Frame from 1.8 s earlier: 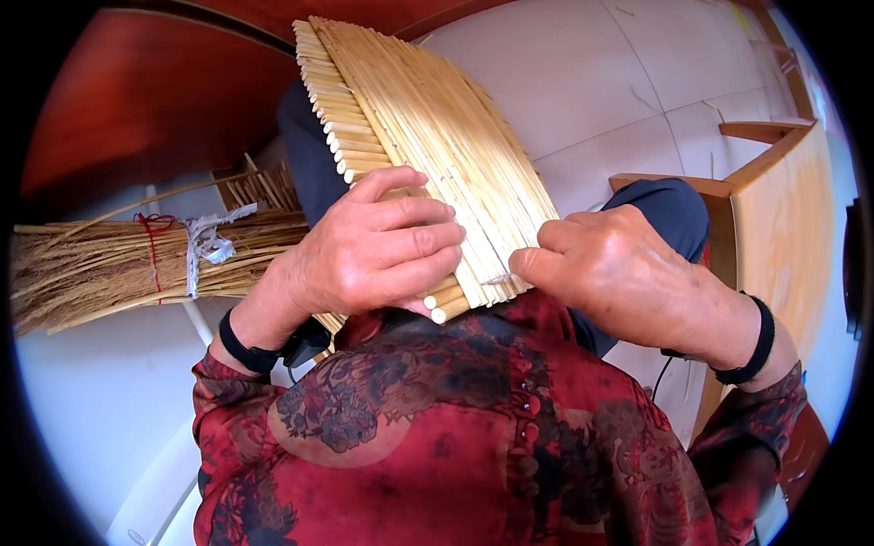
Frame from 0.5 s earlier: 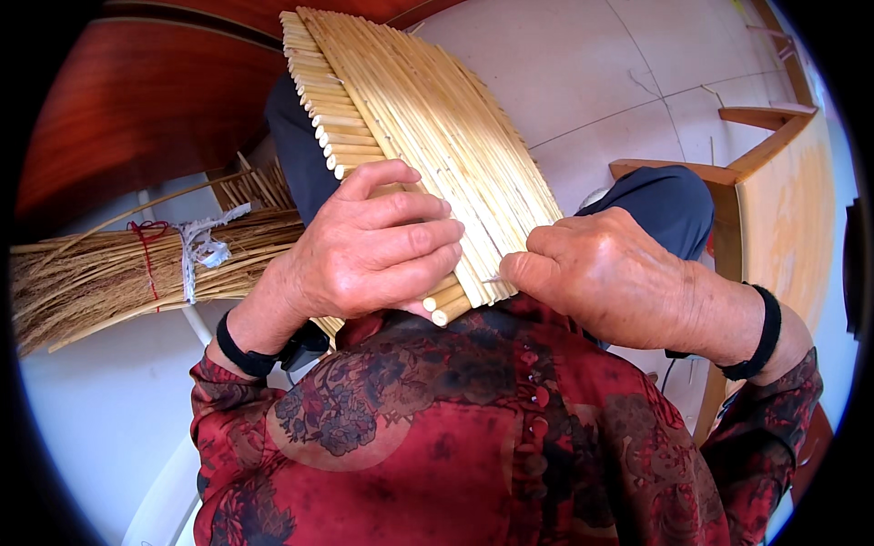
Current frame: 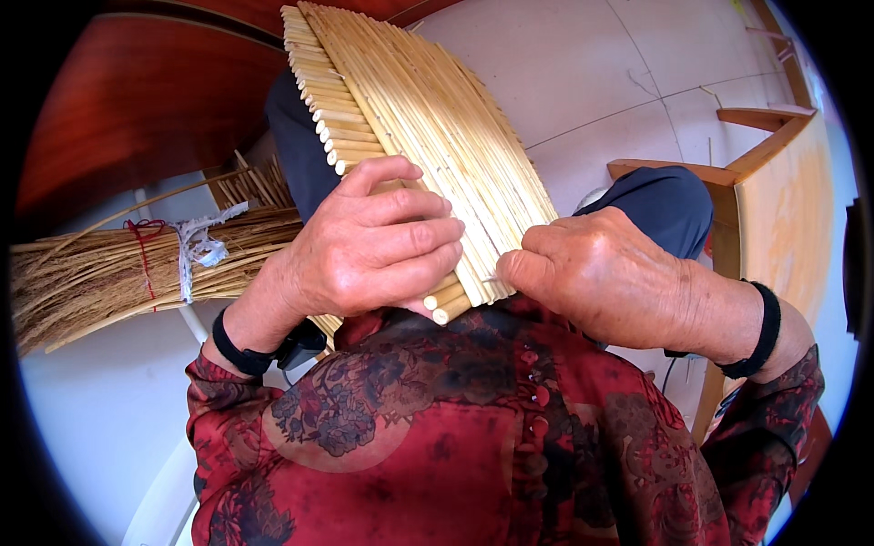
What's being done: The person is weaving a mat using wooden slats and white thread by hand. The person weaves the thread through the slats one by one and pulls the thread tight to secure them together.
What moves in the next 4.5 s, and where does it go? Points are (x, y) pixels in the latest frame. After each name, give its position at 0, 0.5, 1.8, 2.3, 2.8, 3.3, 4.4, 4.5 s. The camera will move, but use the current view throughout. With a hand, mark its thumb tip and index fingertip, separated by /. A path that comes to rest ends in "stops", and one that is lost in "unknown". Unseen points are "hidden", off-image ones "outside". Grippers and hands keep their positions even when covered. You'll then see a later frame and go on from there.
woven mat of pale wooden slats: (417, 150) (422, 133) (595, 139) (599, 146) (593, 150) (595, 138) (710, 72) (710, 71)
left hand: (437, 262)/(451, 247) (449, 267)/(455, 237) (733, 162)/(698, 109) (724, 180)/(685, 111) (705, 160)/(677, 106) (698, 128)/(674, 79) unknown
right hand: (545, 286)/(533, 271) (533, 285)/(525, 269) (732, 169)/(729, 159) (727, 180)/(728, 171) (715, 175)/(708, 140) (688, 153)/(718, 68) unknown

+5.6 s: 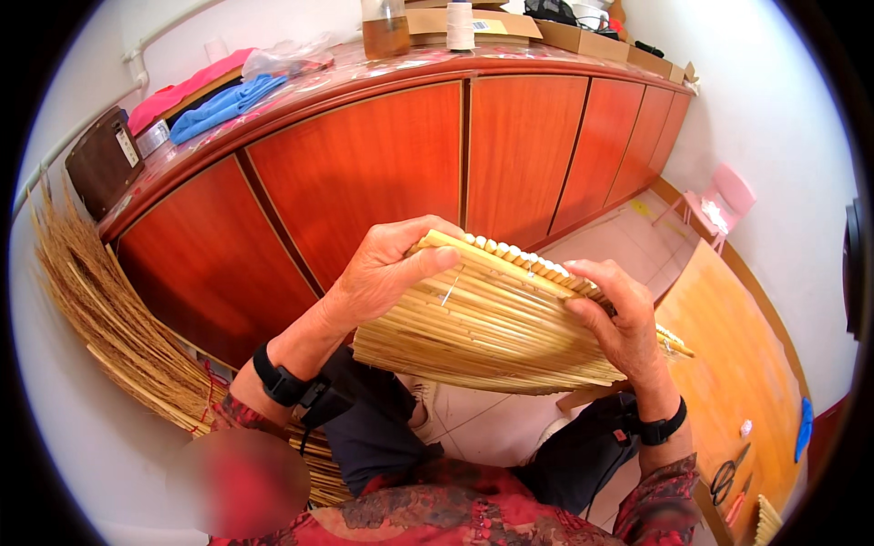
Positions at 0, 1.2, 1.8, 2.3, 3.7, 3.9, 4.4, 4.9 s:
woven mat of pale wooden slats: (492, 321) (488, 317) (487, 316) (481, 311) (482, 320) (471, 332) (477, 289) (488, 304)
needle with white thread: (449, 291) (447, 285) (449, 278) (447, 267) (491, 233) (474, 236) (549, 296) (549, 391)
left hand: (454, 254)/(466, 248) (443, 241)/(458, 238) (448, 242)/(458, 248) (451, 225)/(460, 236) (498, 212)/(496, 219) (509, 201)/(506, 208) (484, 172)/(480, 180) (476, 209)/(471, 210)
right hand: (568, 304)/(573, 265) (564, 299)/(566, 264) (565, 294)/(567, 261) (561, 281)/(560, 252) (512, 244)/(514, 242) (500, 233)/(497, 227) (597, 300)/(596, 323) (589, 430)/(580, 432)

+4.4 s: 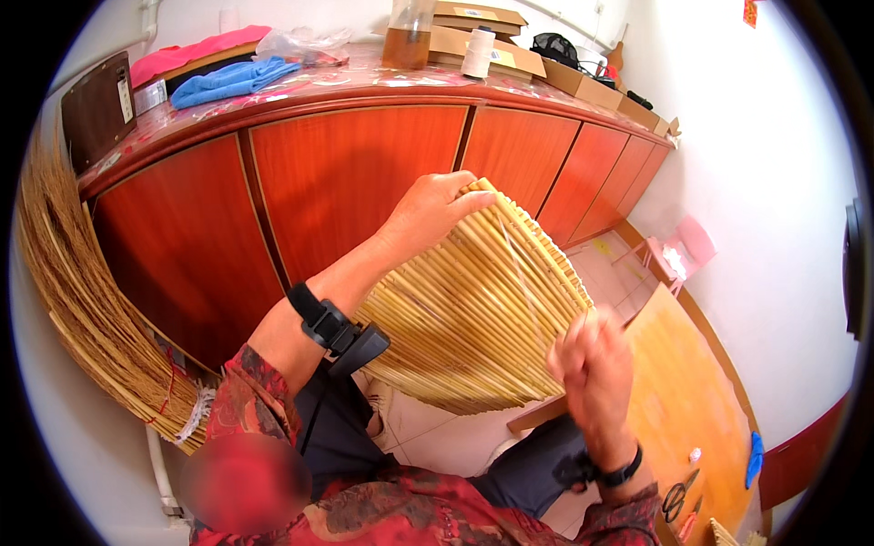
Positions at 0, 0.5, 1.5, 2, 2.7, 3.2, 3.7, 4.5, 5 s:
woven mat of pale wooden slats: (464, 307) (475, 322) (478, 335) (494, 334) (506, 329) (478, 329) (485, 337) (494, 335) (492, 360)
needle with white thread: (539, 321) (519, 409) (490, 336) (532, 347) (529, 312) (545, 388) (563, 396) (549, 373) (505, 383)
left hand: (489, 197)/(481, 203) (476, 231)/(469, 231) (492, 317)/(483, 303) (516, 303)/(505, 297) (503, 298)/(490, 296) (475, 291)/(471, 286) (485, 301)/(485, 295) (489, 308)/(485, 298) (476, 368)/(491, 350)
right hand: (582, 329)/(579, 349) (555, 446)/(546, 449) (498, 334)/(488, 335) (547, 331)/(532, 335) (515, 326)/(510, 334) (585, 433)/(577, 437) (633, 450)/(630, 451) (590, 371)/(584, 365) (516, 397)/(513, 383)

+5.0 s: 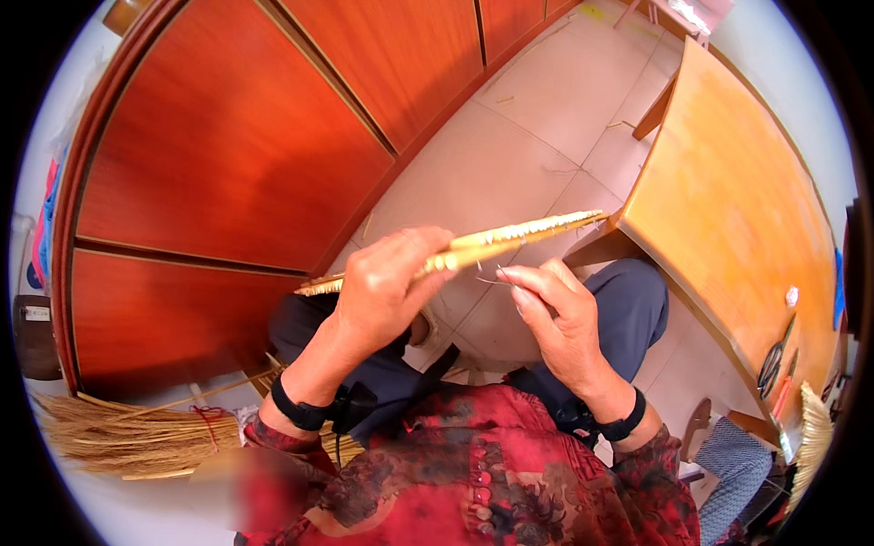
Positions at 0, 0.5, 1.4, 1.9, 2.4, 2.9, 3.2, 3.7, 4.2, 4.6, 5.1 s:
woven mat of pale wooden slats: (462, 251) (447, 294) (458, 291) (453, 281) (449, 216) (469, 204) (468, 200) (472, 203) (474, 204) (476, 205) (478, 212)
needle with white thread: (494, 280) (535, 365) (532, 363) (528, 351) (479, 244) (460, 161) (463, 154) (462, 159) (466, 159) (468, 160) (471, 170)
left hand: (443, 272)/(450, 240) (466, 364)/(476, 351) (474, 373)/(484, 359) (460, 344)/(470, 318) (434, 239)/(423, 210) (442, 161)/(439, 155) (443, 159)/(442, 154) (442, 162)/(445, 154) (443, 165)/(444, 158) (448, 167)/(447, 159) (449, 179)/(444, 168)
right hand: (520, 295)/(507, 277) (549, 358)/(536, 358) (543, 357)/(529, 354) (540, 342)/(528, 338) (512, 242)/(500, 235) (477, 181)/(468, 167) (480, 177)/(471, 159) (478, 175)/(471, 159) (485, 179)/(474, 162) (490, 182)/(478, 165) (493, 189)/(478, 175)

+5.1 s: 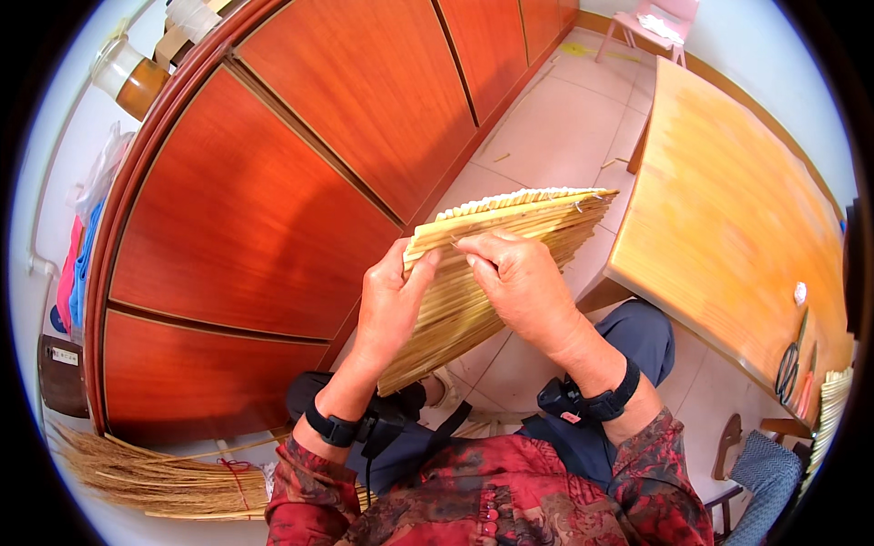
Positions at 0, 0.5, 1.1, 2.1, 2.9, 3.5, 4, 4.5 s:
woven mat of pale wooden slats: (467, 280) (518, 286) (515, 343) (507, 355) (407, 287) (411, 284) (419, 281) (431, 284)
needle with white thread: (455, 244) (510, 306) hidden hidden (372, 292) (412, 302) (543, 280) (468, 367)
left hand: (436, 254)/(433, 243) (484, 321)/(474, 294) (529, 408)/(527, 364) (531, 414)/(523, 369) (361, 317)/(362, 292) (365, 314)/(364, 286) (360, 301)/(363, 279) (367, 292)/(366, 271)
right hand: (475, 259)/(462, 247) (527, 315)/(517, 305) (585, 395)/(576, 384) (594, 413)/(585, 399) (410, 313)/(395, 297) (447, 290)/(430, 270) (709, 229)/(689, 195) (541, 392)/(525, 390)

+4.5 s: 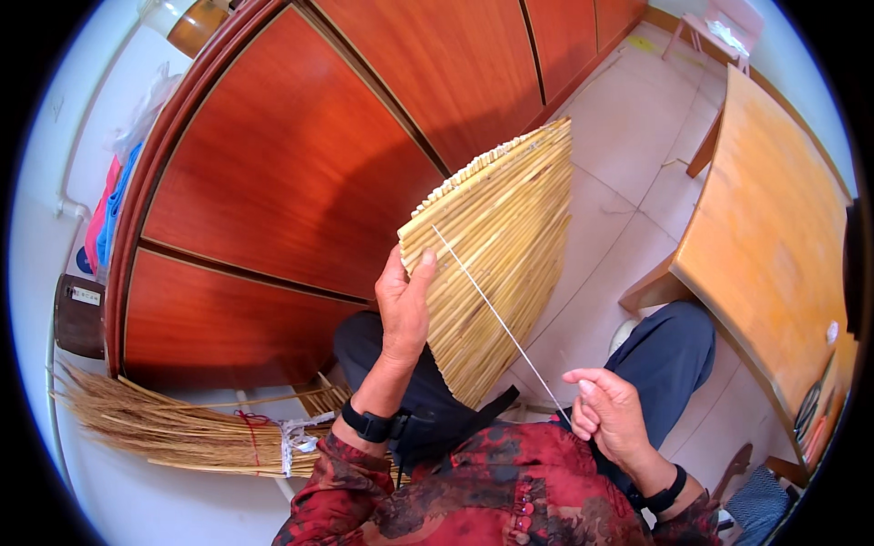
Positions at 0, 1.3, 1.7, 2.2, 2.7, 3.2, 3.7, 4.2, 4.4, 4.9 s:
woven mat of pale wooden slats: (494, 253) (493, 257) (480, 252) (480, 249) (479, 249) (480, 249) (520, 251) (549, 273) (543, 262) (498, 257)
needle with white thread: (519, 344) (510, 293) (448, 252) (446, 247) (449, 248) (452, 250) (516, 291) (547, 319) (546, 318) (482, 263)
left hand: (427, 253)/(428, 230) (415, 256)/(411, 237) (424, 270)/(420, 248) (426, 272)/(420, 249) (428, 272)/(421, 248) (435, 274)/(425, 249) (491, 316)/(474, 283) (523, 333)/(509, 297) (514, 321)/(501, 293) (448, 268)/(448, 251)
right hand: (588, 380)/(572, 376) (555, 323)/(541, 314) (481, 267)/(468, 251) (477, 265)/(466, 248) (482, 265)/(469, 249) (485, 260)/(478, 256) (555, 312)/(549, 301) (575, 341)/(568, 323) (579, 339)/(570, 323) (514, 282)/(510, 274)

